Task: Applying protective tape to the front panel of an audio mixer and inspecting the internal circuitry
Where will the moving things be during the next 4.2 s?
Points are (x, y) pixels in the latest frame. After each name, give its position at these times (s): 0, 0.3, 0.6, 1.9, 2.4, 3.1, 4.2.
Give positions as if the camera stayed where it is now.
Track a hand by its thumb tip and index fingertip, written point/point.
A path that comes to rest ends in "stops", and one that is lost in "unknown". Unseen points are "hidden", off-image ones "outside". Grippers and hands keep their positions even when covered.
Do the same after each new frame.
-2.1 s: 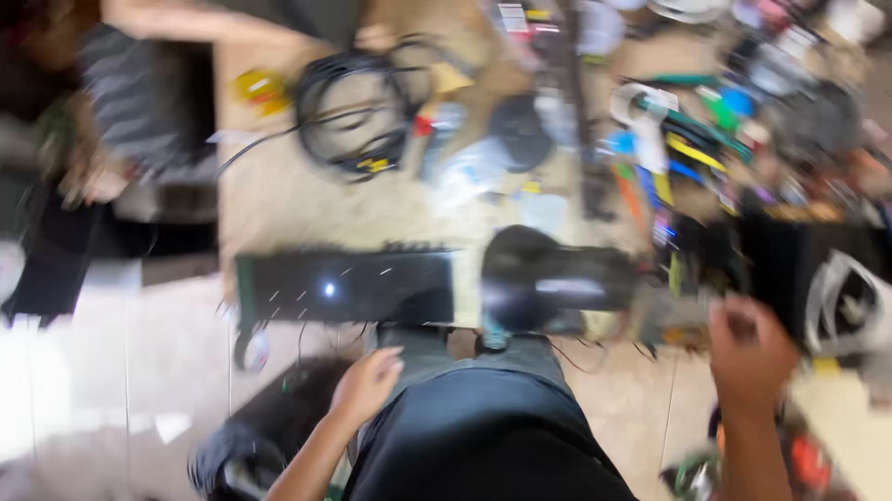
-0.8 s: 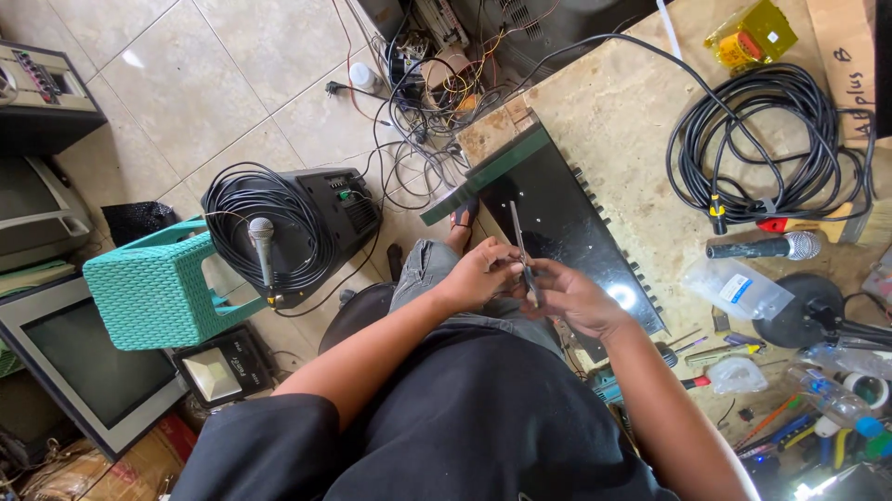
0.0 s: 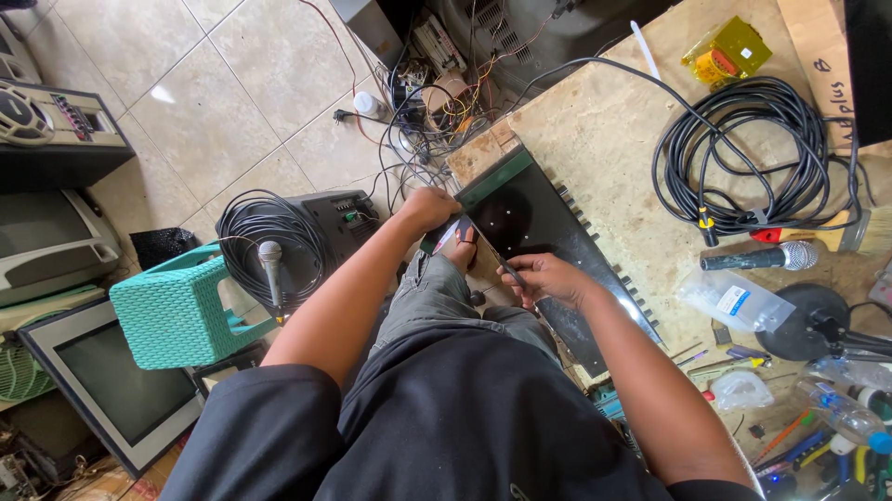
black and yellow handled scissors: (499, 259) (500, 257) (498, 249) (491, 238) (535, 217) (563, 256) (586, 369)
roll of green tape: (439, 237) (438, 235) (440, 234) (441, 237) (409, 233) hidden (547, 221)
left hand: (460, 206)/(456, 205) (456, 205)/(450, 205) (456, 204)/(445, 204) (459, 204)/(444, 203) (442, 202)/(424, 212) (457, 214)/(427, 166) (458, 205)/(465, 204)
right hand: (503, 281)/(499, 271) (501, 276)/(496, 266) (497, 266)/(491, 257) (490, 256)/(485, 248) (529, 250)/(529, 225) (549, 284)/(555, 262) (552, 375)/(577, 360)

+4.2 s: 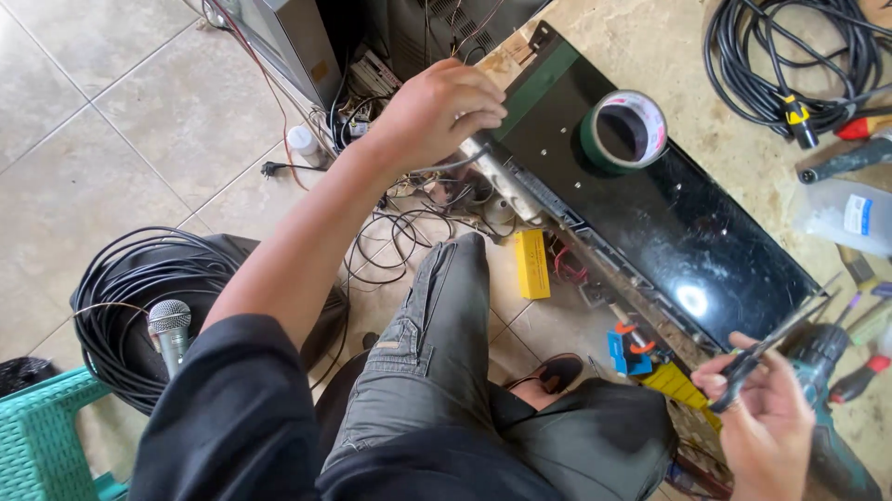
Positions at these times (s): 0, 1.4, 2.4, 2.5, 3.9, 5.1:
black and yellow handled scissors: (764, 345) (591, 256) (565, 210) (561, 202) (528, 163) (526, 160)
left hand: (497, 118)/(505, 118) (489, 137)/(499, 126) (507, 124)/(493, 122) (508, 125)/(495, 124) (496, 124)/(499, 108) (493, 115)/(489, 103)
right hand: (706, 377)/(733, 340) (587, 307)/(608, 255) (569, 246)/(592, 204) (565, 239)/(585, 196) (534, 194)/(546, 149) (535, 195)/(542, 156)

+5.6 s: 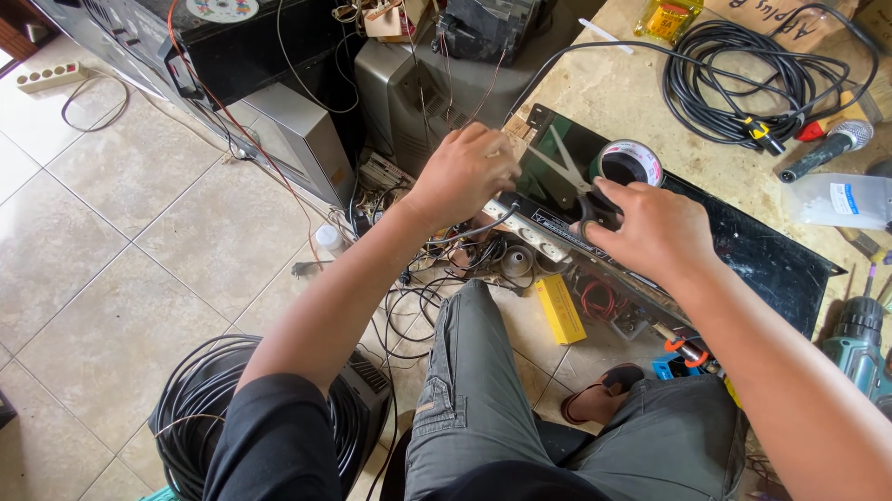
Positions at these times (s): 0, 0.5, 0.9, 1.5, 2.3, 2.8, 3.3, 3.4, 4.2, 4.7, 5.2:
black and yellow handled scissors: (581, 188) (579, 235) (569, 223) (551, 213) (544, 208) (544, 208) (546, 208) (547, 208) (592, 365) (605, 369) (622, 393)
left hand: (520, 185)/(514, 173) (521, 191)/(515, 183) (519, 192)/(516, 169) (520, 191)/(529, 146) (517, 189)/(527, 145) (491, 166)/(494, 145) (492, 171)/(497, 152) (490, 174)/(497, 155) (529, 192)/(519, 179) (545, 162)/(515, 146) (568, 111)/(525, 103)
right hand: (594, 227)/(600, 181) (591, 268)/(596, 222) (582, 259)/(588, 214) (567, 241)/(567, 201) (559, 237)/(561, 199) (560, 239)/(560, 197) (567, 239)/(560, 197) (568, 238)/(560, 199) (609, 392)/(601, 359) (617, 396)/(612, 361) (621, 421)/(626, 385)

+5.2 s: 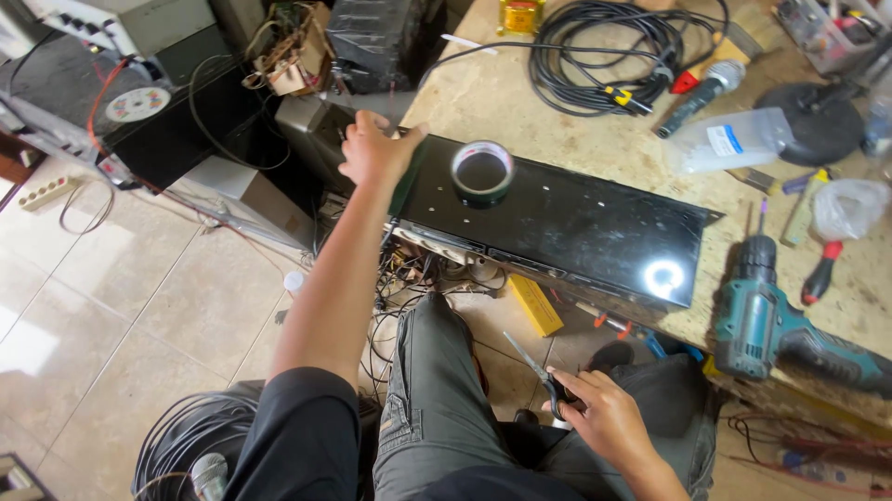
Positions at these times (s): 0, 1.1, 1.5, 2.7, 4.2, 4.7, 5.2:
black and yellow handled scissors: (546, 379) (589, 365) (583, 373) (891, 316) outside stops
roll of green tape: (482, 174) (482, 174) (482, 174) (482, 174) (485, 171) (654, 355) (657, 379)
left hand: (424, 127)/(387, 128) (584, 376)/(573, 353) (534, 337)/(532, 336) (456, 200)/(427, 172) (490, 200)/(495, 189) (668, 397)/(655, 383) (681, 401)/(650, 360)
right hand: (550, 407)/(549, 370) (583, 406)/(601, 366) (589, 409)/(604, 360) (875, 348)/outside (702, 331)/(706, 315) (713, 366)/(693, 343) (696, 350)/(692, 354)

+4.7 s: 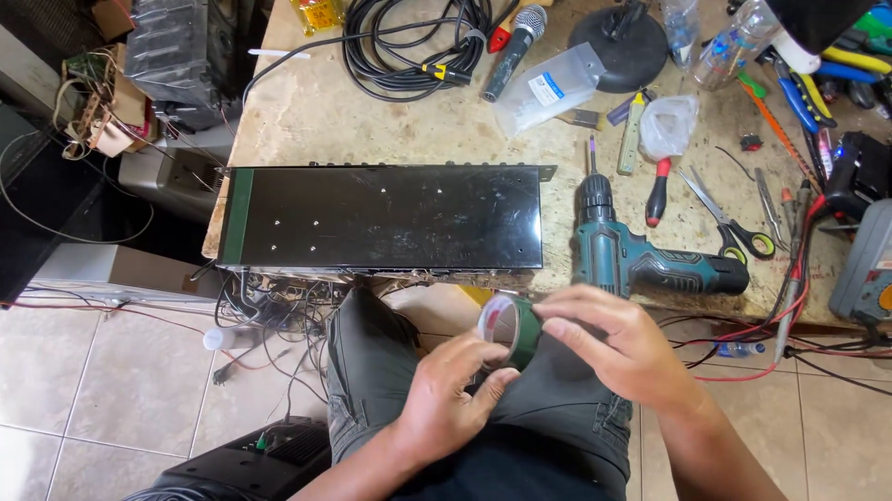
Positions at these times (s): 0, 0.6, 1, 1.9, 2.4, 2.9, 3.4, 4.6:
roll of green tape: (507, 330) (528, 345) (534, 341) (522, 320) stops
left hand: (515, 372)/(506, 360) (541, 364)/(514, 331) (544, 352)/(522, 312) (524, 303)/(509, 272) stops
right hand: (550, 327)/(533, 309) (548, 309)/(548, 313) (538, 231)/(542, 240) (527, 175)/(529, 177) (526, 173)/(529, 176) (527, 175)/(529, 176) (526, 174)/(529, 176) (515, 226)/(530, 169)

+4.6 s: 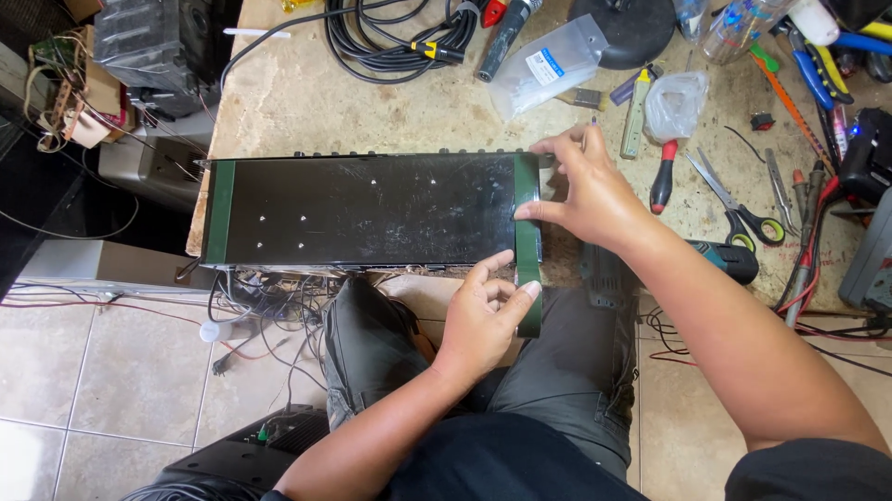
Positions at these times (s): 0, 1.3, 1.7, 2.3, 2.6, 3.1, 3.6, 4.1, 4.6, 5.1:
black and yellow handled scissors: (733, 207) (738, 211) (674, 277) (617, 257) (607, 256) (603, 259) (603, 261) (604, 261) (592, 257) (711, 209)
roll of green tape: (528, 305) (528, 306) (532, 307) (535, 310) (533, 307) (536, 304) (534, 309) (530, 308) (540, 314) (497, 316)
left hand: (532, 288)/(510, 256) (533, 291)/(519, 267) (536, 292)/(521, 265) (533, 297)/(518, 265) (528, 293)/(520, 263) (530, 305)/(520, 269) (525, 304)/(522, 274) (524, 312)/(518, 274) (535, 326)/(532, 285) (545, 327)/(520, 250)
right hand: (519, 214)/(535, 153) (767, 240)/(760, 219) (722, 297)/(682, 284) (660, 271)/(632, 287) (650, 269)/(620, 286) (643, 267)/(616, 283) (642, 269)/(619, 286) (644, 272)/(616, 284) (639, 270)/(609, 281) (740, 250)/(717, 217)

